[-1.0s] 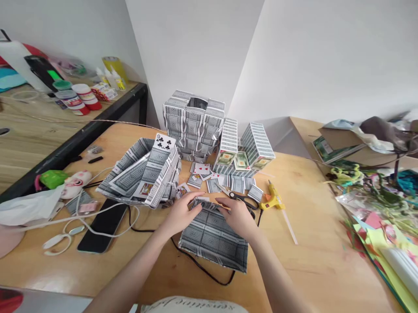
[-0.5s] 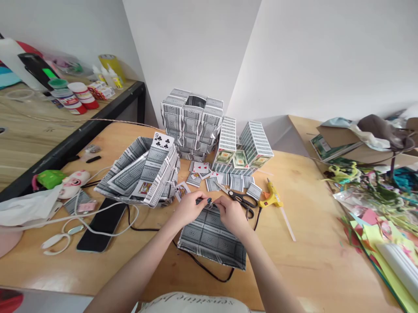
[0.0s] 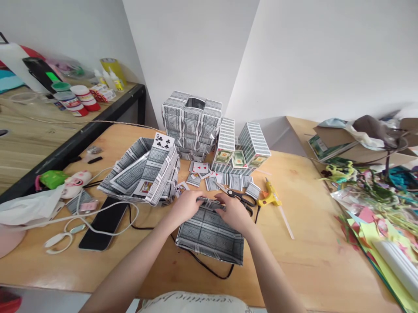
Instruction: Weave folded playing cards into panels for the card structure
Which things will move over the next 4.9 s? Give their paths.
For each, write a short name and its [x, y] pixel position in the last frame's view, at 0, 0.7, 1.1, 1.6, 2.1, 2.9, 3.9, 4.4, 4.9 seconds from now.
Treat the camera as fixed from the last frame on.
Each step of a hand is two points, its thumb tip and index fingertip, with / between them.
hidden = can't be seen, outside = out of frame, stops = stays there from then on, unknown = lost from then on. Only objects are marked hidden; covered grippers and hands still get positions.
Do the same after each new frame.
open woven playing-card tray: [210, 232] [222, 200] [229, 198] [226, 200] [222, 214] [210, 228] [207, 229] [209, 229] [209, 215]
left hand: [203, 202]/[208, 199] [208, 190]/[208, 188] [194, 178]/[210, 189] [198, 183]/[211, 188] [199, 204]/[204, 201] [198, 202]/[202, 204] [197, 202]/[200, 205] [198, 202]/[200, 206] [201, 189]/[206, 188]

